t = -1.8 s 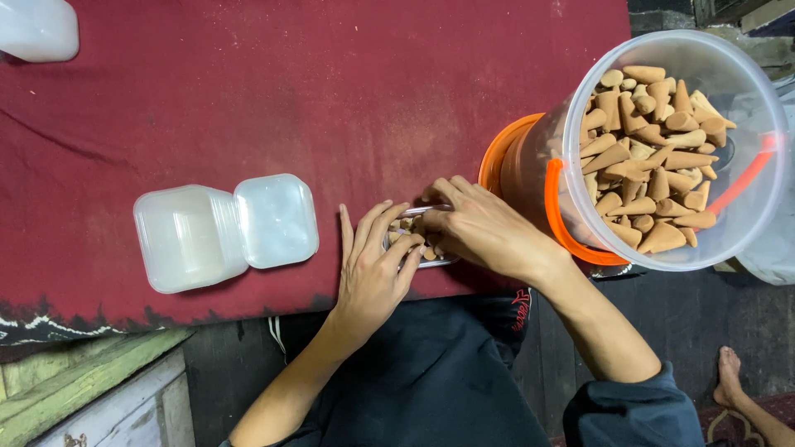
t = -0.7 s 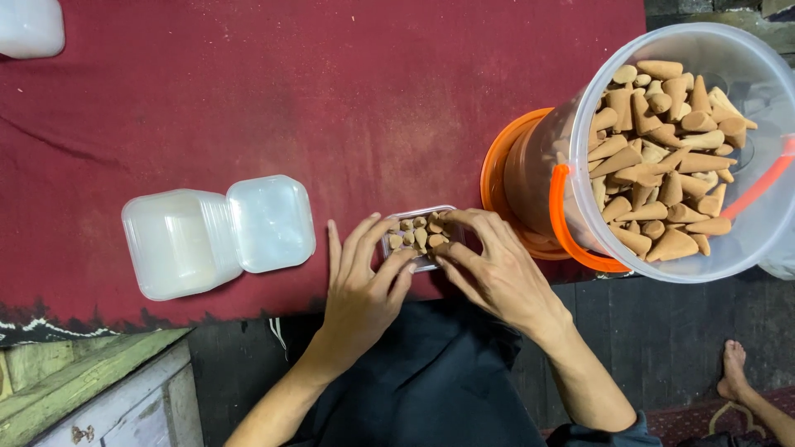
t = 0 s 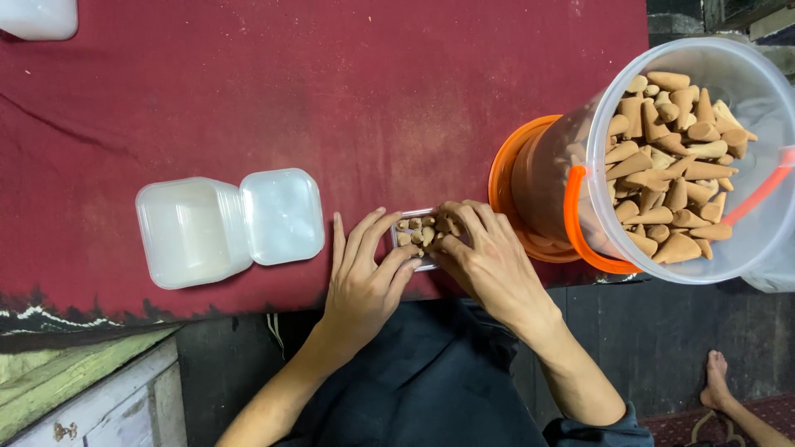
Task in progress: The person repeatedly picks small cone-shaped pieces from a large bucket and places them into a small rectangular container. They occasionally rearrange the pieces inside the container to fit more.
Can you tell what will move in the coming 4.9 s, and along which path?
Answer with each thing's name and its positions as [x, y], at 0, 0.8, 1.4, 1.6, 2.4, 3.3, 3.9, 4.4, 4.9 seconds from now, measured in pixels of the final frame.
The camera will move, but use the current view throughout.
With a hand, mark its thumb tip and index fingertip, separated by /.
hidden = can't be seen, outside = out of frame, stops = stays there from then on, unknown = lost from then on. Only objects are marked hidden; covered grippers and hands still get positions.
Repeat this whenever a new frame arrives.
left hand: [418, 260]/[412, 251] [423, 256]/[417, 257] [415, 240]/[412, 237] [415, 243]/[413, 238] [417, 248]/[417, 239] [435, 256]/[433, 219] [429, 268]/[432, 213] [451, 276]/[436, 246] [455, 276]/[442, 238]
right hand: [437, 256]/[447, 247] [439, 263]/[445, 254] [435, 250]/[441, 247] [432, 252]/[438, 248] [436, 246]/[441, 236] [480, 257]/[463, 242] [474, 269]/[460, 262] [465, 245]/[452, 233] [462, 239]/[443, 227]

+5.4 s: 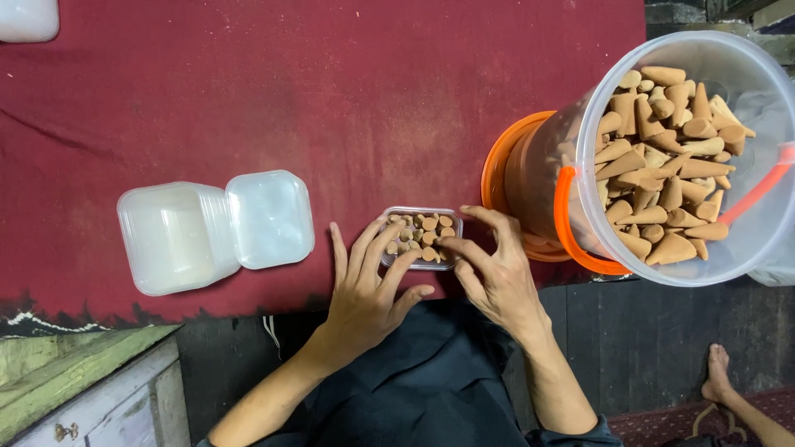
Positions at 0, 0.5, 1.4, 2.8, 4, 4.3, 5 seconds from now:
left hand: [434, 289]/[417, 250] [443, 297]/[430, 256] [370, 277]/[384, 264] [632, 95]/[658, 99] [765, 127]/[789, 81] [708, 141]/[707, 99] [680, 113]/[688, 83]
right hand: [460, 251]/[439, 242] [459, 254]/[440, 245] [642, 336]/[647, 326] [705, 186]/[712, 186] outside/[774, 108] [770, 153]/[769, 98] [780, 158]/[742, 85]

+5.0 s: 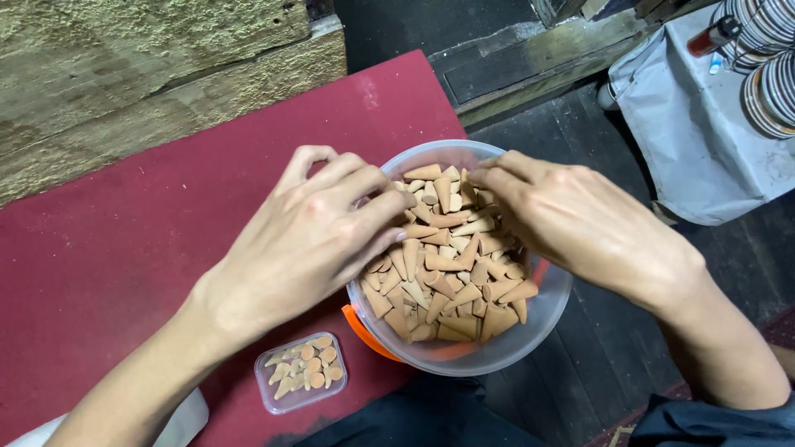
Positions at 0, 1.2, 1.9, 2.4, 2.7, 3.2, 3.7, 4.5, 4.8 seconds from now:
tan incense cone: hidden hidden [476, 265] [434, 265] [457, 253] [452, 253] [445, 259] [312, 319] [312, 332]
left hand: [402, 233]/[397, 208] [429, 259]/[439, 267] [454, 299]/[459, 231] [421, 275]/[436, 250] [446, 258]/[454, 234] [441, 263]/[439, 239] [432, 271]/[426, 257] [315, 332]/[288, 311] [312, 345]/[278, 338]
right hand: [537, 213]/[474, 168] [505, 276]/[512, 270] [504, 277]/[503, 257] [513, 321]/[503, 317] [517, 308]/[505, 320] [511, 276]/[496, 247] [527, 301]/[543, 324] [517, 311]/[492, 314] [504, 311]/[491, 311]

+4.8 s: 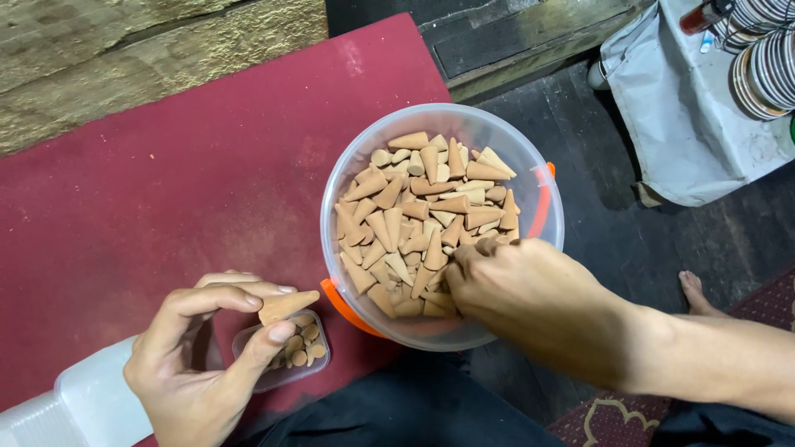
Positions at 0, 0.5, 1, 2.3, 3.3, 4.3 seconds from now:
small clear rectangular container: [286, 350] [286, 350] [286, 350] [276, 352] [263, 362] [270, 356]
tan incense cone: [288, 304] [248, 337] [237, 372] hidden hidden hidden
tan incense cone: hidden hidden outside [313, 375] [256, 384] hidden
tan incense cone: hidden hidden hidden [342, 369] [316, 363] [325, 352]
left hand: [288, 318]/[252, 310] [246, 348]/[218, 342] [242, 376]/[221, 364] [275, 372]/[258, 344] [266, 392]/[254, 383] [272, 387]/[258, 374]
right hand: [490, 284]/[477, 285] [471, 299]/[491, 273] outside [319, 388]/[311, 372] [298, 388]/[303, 364] [313, 371]/[321, 362]

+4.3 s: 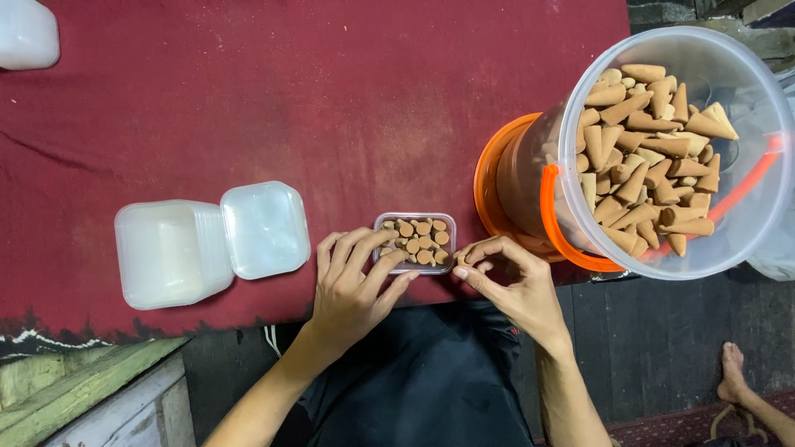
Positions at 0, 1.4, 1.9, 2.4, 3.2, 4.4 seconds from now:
tan incense cone: [462, 258] [409, 262] stops
left hand: [414, 269]/[402, 254] [406, 281]/[399, 257] [399, 281]/[393, 252] [404, 287]/[396, 262] [423, 287]/[409, 252] [413, 267]/[402, 251]
right hand: [456, 269]/[466, 263] [404, 272]/[405, 268] [405, 269]/[409, 264] [433, 264]/[422, 256] [450, 263]/[433, 254] [432, 258]/[428, 244]

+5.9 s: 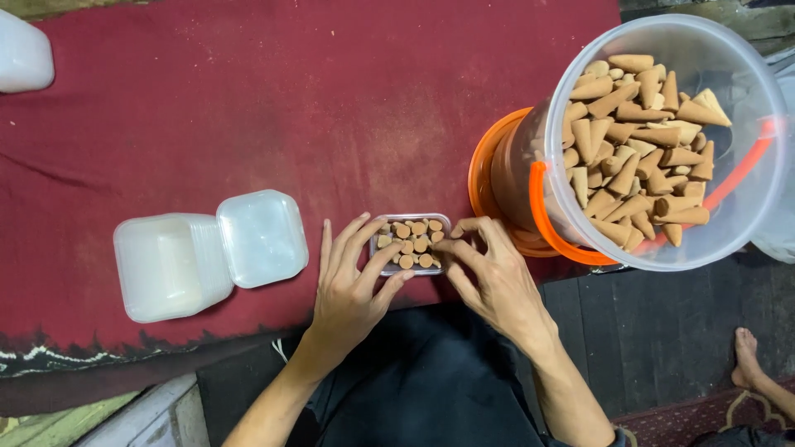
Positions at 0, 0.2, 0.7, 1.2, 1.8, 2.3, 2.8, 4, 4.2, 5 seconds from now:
small clear rectangular container: [411, 245] [430, 254] [430, 254] [430, 254] [430, 254] [430, 254] [430, 254] [430, 254] [430, 254] hidden
left hand: [412, 270]/[401, 247] [390, 263]/[398, 259] [514, 271]/[485, 246] [642, 154]/[656, 145] [578, 130]/[586, 150] [614, 163]/[576, 169] [620, 149]/[591, 158] [538, 191]/[527, 210] [584, 176]/[572, 195] [719, 184]/[726, 171]
right hand: [449, 257]/[435, 250] [486, 284]/[477, 263] [727, 254]/[754, 243] [685, 219]/[693, 202] [683, 227]/[693, 203] [709, 174]/[704, 158] [648, 237]/[625, 228] [605, 244]/[612, 253] [612, 256]/[585, 236] [715, 205]/[757, 149]

